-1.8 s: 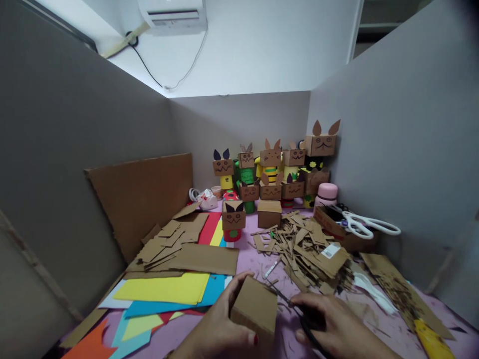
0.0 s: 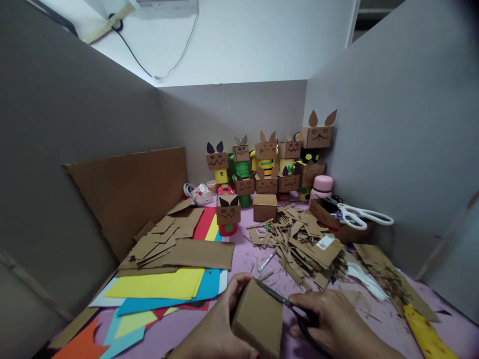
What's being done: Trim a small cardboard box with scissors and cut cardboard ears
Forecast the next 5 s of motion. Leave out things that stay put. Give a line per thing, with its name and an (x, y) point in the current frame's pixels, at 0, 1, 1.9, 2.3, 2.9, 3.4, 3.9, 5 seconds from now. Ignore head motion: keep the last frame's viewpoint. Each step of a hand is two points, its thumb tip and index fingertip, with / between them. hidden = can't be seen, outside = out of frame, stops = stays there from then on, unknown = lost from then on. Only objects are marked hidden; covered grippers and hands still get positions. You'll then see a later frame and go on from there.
small plain cardboard box: hidden (257, 316) (261, 309) (264, 309) (266, 302) (262, 304) (252, 310) (265, 315)
black-handled scissors: (296, 311) (294, 308) (293, 317) (297, 299) (299, 296) (294, 303) (290, 303) (291, 317)
right hand: (292, 329)/(296, 329) (291, 323)/(289, 318) (286, 352)/(272, 273) (294, 323)/(276, 280) (291, 310)/(280, 277) (294, 339)/(272, 278) (290, 319)/(271, 293) outside/(269, 278)

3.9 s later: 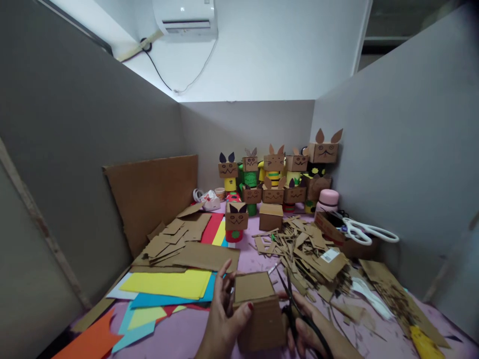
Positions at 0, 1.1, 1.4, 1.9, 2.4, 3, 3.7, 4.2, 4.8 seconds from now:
small plain cardboard box: (258, 310) (271, 316) (272, 313) (274, 310) (276, 312) (273, 315) (254, 301) (257, 304) (257, 305)
black-handled scissors: (295, 308) (296, 320) (296, 318) (299, 317) (312, 311) (301, 329) (307, 319) (306, 330) (306, 335)
left hand: (249, 297)/(228, 261) (264, 335)/(247, 275) (261, 335)/(244, 271) (273, 335)/(256, 273) (265, 338)/(255, 289) (272, 351)/(252, 274) (254, 290)/(246, 265) (259, 301)/(251, 268) (258, 301)/(250, 268)
right hand: (294, 321)/(276, 298) outside/(275, 284) (293, 353)/(279, 280) (288, 333)/(285, 279) (300, 328)/(298, 302) (287, 345)/(286, 284) (305, 346)/(290, 312) outside/(301, 342) outside/(293, 333)

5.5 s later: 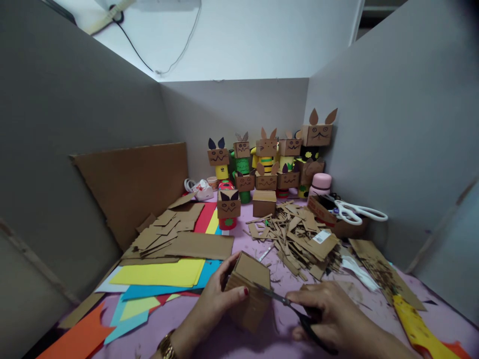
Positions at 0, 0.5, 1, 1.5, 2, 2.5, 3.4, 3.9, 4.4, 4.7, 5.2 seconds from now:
small plain cardboard box: (248, 290) (249, 291) (250, 292) (250, 279) (263, 280) (260, 309) (242, 279) (244, 281) (247, 282) (245, 284) (252, 284)
black-handled scissors: (296, 310) (298, 309) (297, 312) (304, 291) (294, 285) (295, 284) (288, 289) (289, 291) (290, 292) (291, 293) (297, 277)
left hand: (248, 288)/(242, 254) (248, 289)/(243, 254) (249, 291)/(243, 254) (253, 302)/(235, 253) (252, 306)/(253, 272) (264, 316)/(249, 273) (233, 272)/(239, 261) unknown
right hand: (289, 342)/(289, 323) (301, 341)/(290, 317) (295, 339)/(291, 318) (288, 299)/(285, 283) (278, 291)/(275, 290) (281, 301)/(273, 280) (282, 314)/(277, 283) (284, 311)/(283, 294) (278, 304)/(283, 299) (276, 297)/(274, 289) (283, 279)/(282, 278)

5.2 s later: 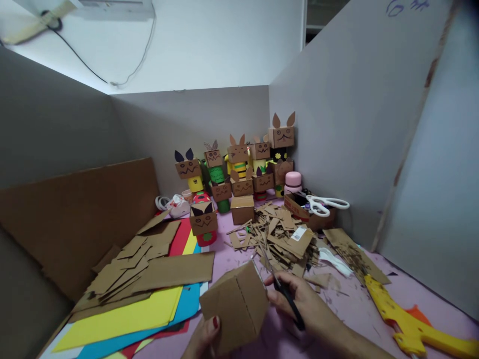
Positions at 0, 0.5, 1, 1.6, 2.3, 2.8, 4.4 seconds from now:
small plain cardboard box: (234, 307) (224, 294) (224, 294) (227, 300) (225, 296) (225, 296) hidden
black-handled scissors: (280, 286) (275, 301) (277, 302) (277, 302) (274, 301) (276, 301) (283, 284)
right hand: (265, 293)/(266, 291) (266, 319)/(273, 318) (264, 317)/(276, 321) (266, 314)/(271, 311) (266, 320)/(267, 310) (267, 317)/(273, 314) (276, 296)/(270, 282)

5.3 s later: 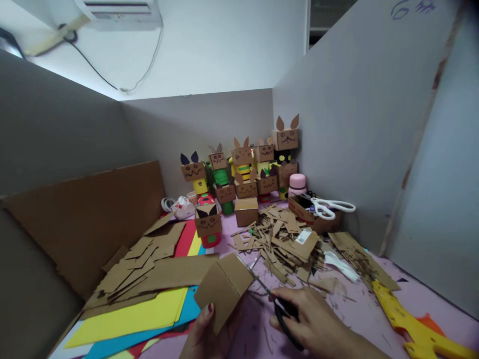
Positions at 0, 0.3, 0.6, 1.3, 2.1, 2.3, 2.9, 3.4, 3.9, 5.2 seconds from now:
small plain cardboard box: (224, 292) (224, 292) (225, 293) (230, 295) (234, 300) stops
left hand: (214, 304)/(220, 281) (214, 301)/(219, 280) (215, 301)/(218, 282) (217, 304)/(222, 281) (222, 310)/(231, 285) (220, 307)/(232, 283) (225, 312)/(236, 290) (222, 311)/(232, 290) (224, 313)/(231, 288) (223, 314)/(236, 299)
right hand: (275, 324)/(280, 323) (273, 322)/(281, 325) (275, 322)/(280, 328) (274, 318)/(280, 324) (277, 316)/(278, 320) (276, 312)/(279, 320) (277, 312)/(277, 316) (276, 309)/(272, 307) (277, 313)/(277, 314) (277, 310)/(274, 310)

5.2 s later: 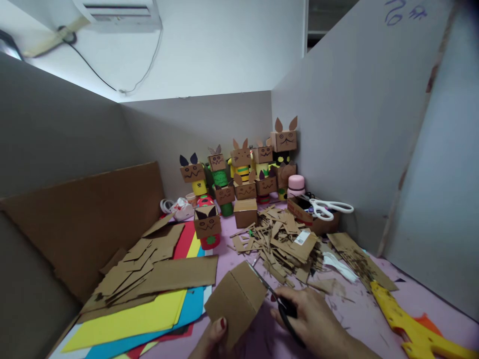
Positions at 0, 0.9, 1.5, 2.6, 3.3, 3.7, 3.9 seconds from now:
small plain cardboard box: (236, 304) (248, 313) (260, 290) (245, 318) (241, 323) (245, 327) (246, 328)
black-handled scissors: (279, 303) (281, 296) (291, 275) (281, 293) (280, 303) (282, 308) (282, 308)
left hand: (222, 316)/(234, 301) (221, 301)/(265, 329) (241, 318)/(254, 304) unknown
right hand: (276, 311)/(273, 312) (277, 323)/(266, 275) (283, 276)/(264, 281) (269, 310)/(268, 291) (287, 327)/(273, 302) (286, 332)/(283, 317) (285, 332)/(287, 321)

